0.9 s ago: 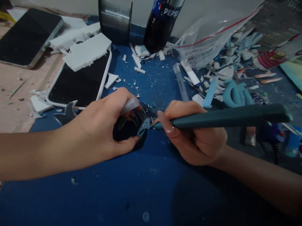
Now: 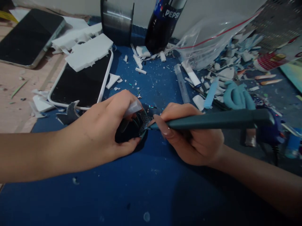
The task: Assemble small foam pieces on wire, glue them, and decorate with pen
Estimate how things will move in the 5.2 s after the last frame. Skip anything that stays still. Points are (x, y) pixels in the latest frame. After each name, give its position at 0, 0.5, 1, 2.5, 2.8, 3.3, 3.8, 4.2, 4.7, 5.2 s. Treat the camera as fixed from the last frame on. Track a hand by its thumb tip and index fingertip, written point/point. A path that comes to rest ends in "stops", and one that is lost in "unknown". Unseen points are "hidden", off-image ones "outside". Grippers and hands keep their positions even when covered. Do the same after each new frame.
teal pen: (215, 120) (220, 118) (220, 121) (251, 101) hidden (252, 69) (195, 89) (187, 91) (187, 93) (190, 95)
translucent pen cap: (134, 108) (133, 108) (133, 108) (129, 107) (128, 101) (142, 165) (135, 139) (136, 136) stops
segmented foam fish: (148, 123) (148, 123) (148, 123) (156, 121) (164, 116) (153, 114) stops
left hand: (135, 132)/(138, 115) (135, 131)/(138, 114) (135, 132)/(139, 114) (138, 133)/(140, 111) (140, 124)/(143, 100) (144, 170)/(139, 166) (133, 149)/(132, 140) (132, 147)/(131, 138) (133, 142)/(133, 138) (133, 139)/(132, 138)
right hand: (159, 124)/(162, 131) (159, 122)/(164, 130) (158, 125)/(161, 133) (195, 104)/(185, 110) unknown

